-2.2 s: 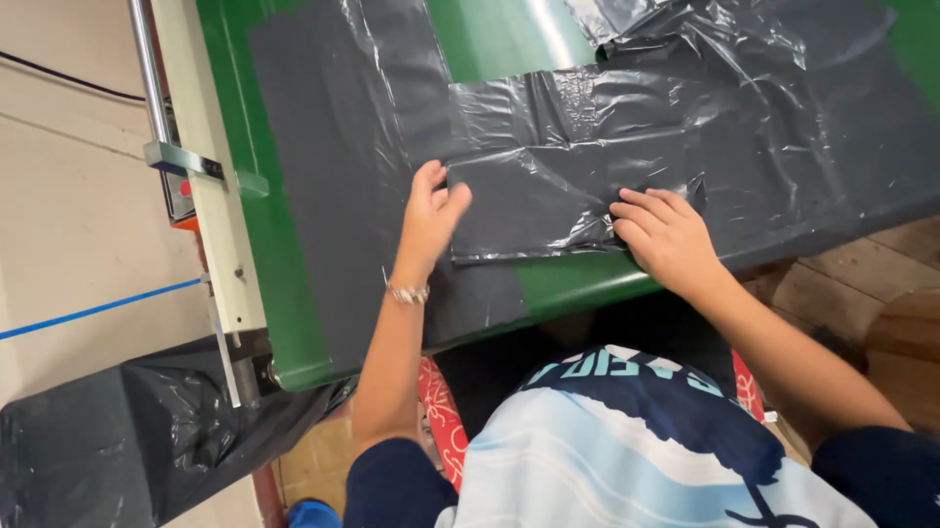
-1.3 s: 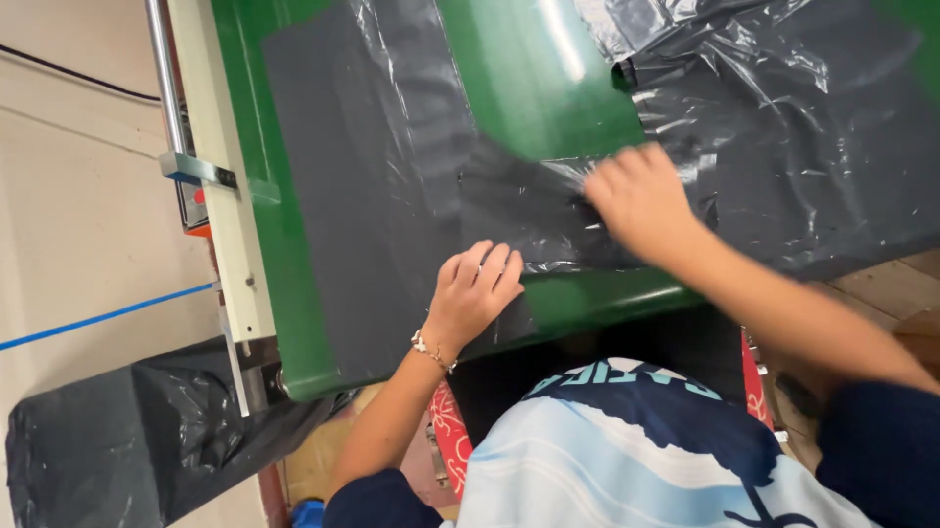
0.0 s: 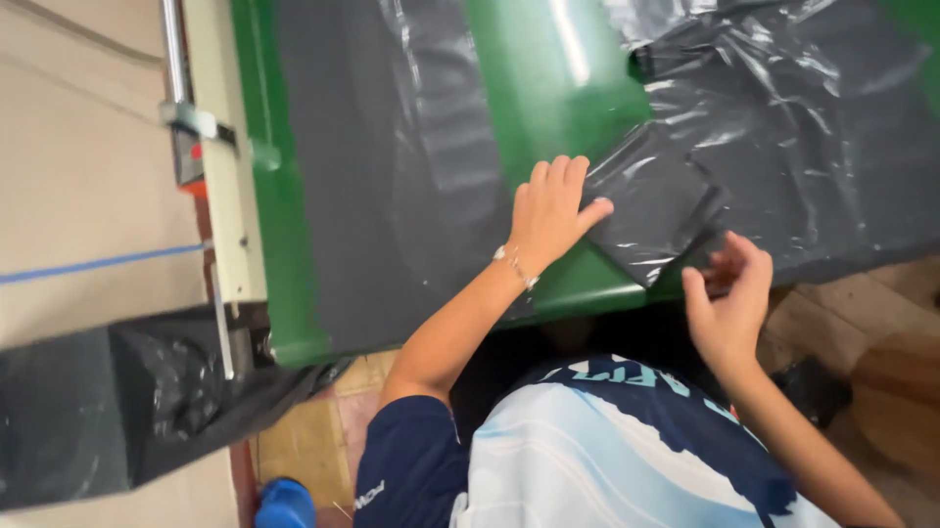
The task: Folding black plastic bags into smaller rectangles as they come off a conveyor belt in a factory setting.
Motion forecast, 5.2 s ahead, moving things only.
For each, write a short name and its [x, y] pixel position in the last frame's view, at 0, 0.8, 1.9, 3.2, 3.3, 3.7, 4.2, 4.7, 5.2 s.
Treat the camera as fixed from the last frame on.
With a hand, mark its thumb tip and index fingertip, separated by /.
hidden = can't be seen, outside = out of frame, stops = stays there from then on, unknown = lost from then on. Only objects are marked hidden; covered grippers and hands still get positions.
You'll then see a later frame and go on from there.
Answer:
black plastic bag: [389, 154] [337, 129] [371, 45] [406, 139] [418, 142] [506, 145] [665, 217] [572, 151] [572, 151]
black plastic bag: [793, 117] [793, 117] [793, 117] [793, 117] [793, 117] [793, 117] [793, 117] [772, 114] [814, 87]
left hand: [611, 212]/[579, 173] [283, 213]/[333, 218] [289, 16]/[340, 40] [355, 137]/[380, 151] [386, 142]/[373, 142] [469, 151]/[448, 141] [622, 184]/[589, 181] [653, 91]/[620, 81] [792, 26]/outside
right hand: [679, 271]/[712, 239] [480, 176]/[481, 175] outside [453, 169]/[448, 171] [454, 158]/[447, 154] [517, 160]/[556, 118] [753, 208]/[785, 176] [902, 187]/[936, 183] outside

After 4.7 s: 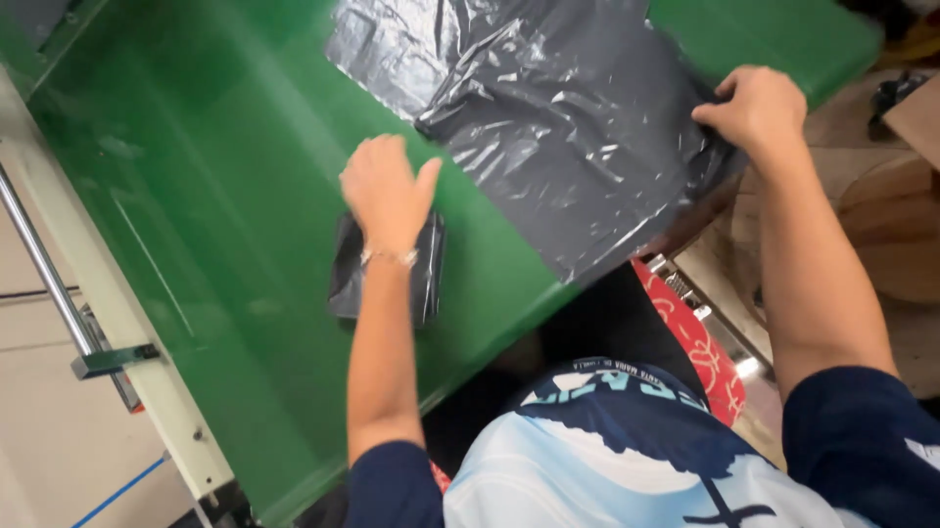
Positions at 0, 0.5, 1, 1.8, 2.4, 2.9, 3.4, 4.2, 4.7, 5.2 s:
black plastic bag: [551, 117] [549, 111] [550, 115] [469, 21] [463, 18] [456, 16] [452, 7] [458, 55] [461, 59] [463, 83]
left hand: [434, 160]/[401, 168] [523, 45]/[476, 13] [591, 95]/[564, 34] [329, 36]/[389, 28] [385, 5]/outside [368, 6]/outside [483, 71]/[466, 27] [353, 84]/[378, 65] [378, 156]/[356, 148] [380, 274]/[359, 280]
right hand: [696, 114]/[724, 95] [742, 142]/[749, 142] [695, 200]/[688, 205] outside outside outside outside outside [528, 27]/[524, 3] [546, 25]/[557, 8]

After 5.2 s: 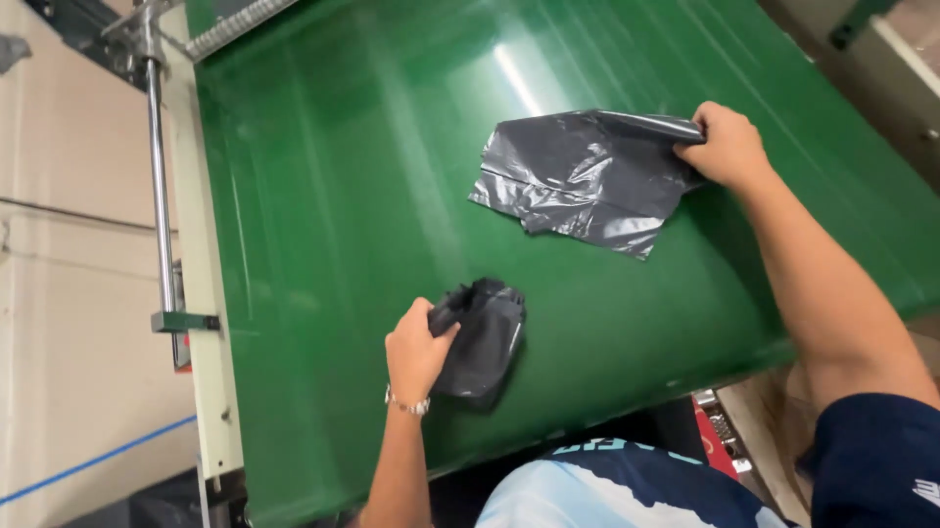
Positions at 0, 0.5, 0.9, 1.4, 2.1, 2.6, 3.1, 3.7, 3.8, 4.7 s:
black plastic bag: [479, 342] [515, 488] outside [543, 506] outside hidden hidden hidden hidden hidden
black plastic bag: [585, 176] [649, 301] [555, 377] [495, 312] [516, 325] [516, 325] [516, 325] [502, 327] [500, 327] [520, 319]
left hand: [455, 328]/[435, 327] [450, 445]/[453, 445] outside [491, 441]/[467, 420] [626, 405]/[639, 379] [598, 392]/[608, 372] [491, 388]/[483, 371] [467, 407]/[458, 372] [478, 395]/[462, 365] [482, 305]/[483, 303]
right hand: [682, 151]/[697, 139] [748, 252]/[719, 229] [651, 278]/[645, 261] [586, 299]/[593, 288] outside unknown

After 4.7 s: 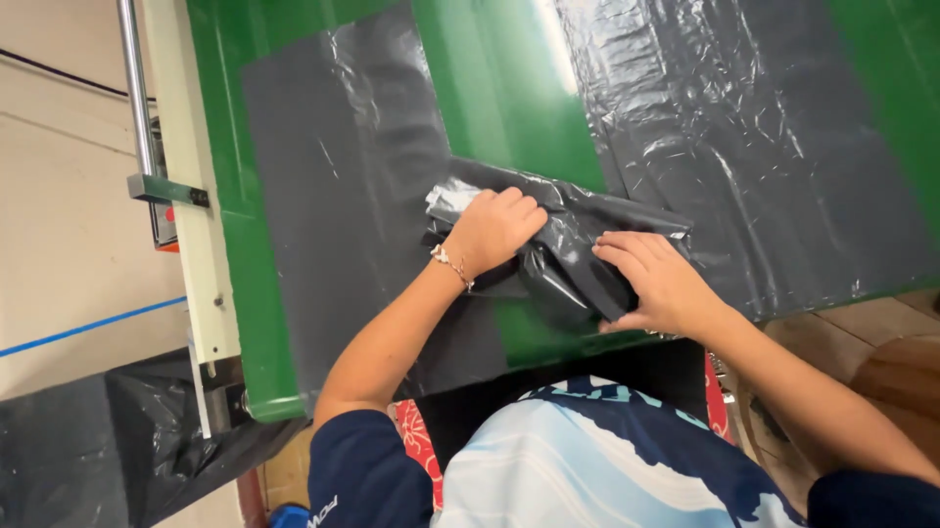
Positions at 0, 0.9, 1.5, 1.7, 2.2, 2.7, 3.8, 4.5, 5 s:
black plastic bag: [566, 242] [609, 161] [604, 193] [600, 197] [604, 183] [590, 192] [629, 289] outside hidden
left hand: [533, 222]/[534, 220] [502, 113]/[516, 79] [513, 118]/[504, 116] [506, 124]/[492, 120] [491, 185]/[503, 204] [585, 217]/[574, 177] [561, 291]/[555, 276] [802, 474]/[828, 448] [701, 391]/[721, 349]
right hand: [595, 333]/[599, 253] [686, 73]/[676, 52] [701, 15]/[682, 90] [655, 104]/[661, 80] [704, 164]/[700, 173] [593, 202]/[591, 177] [741, 366]/[732, 351] outside outside

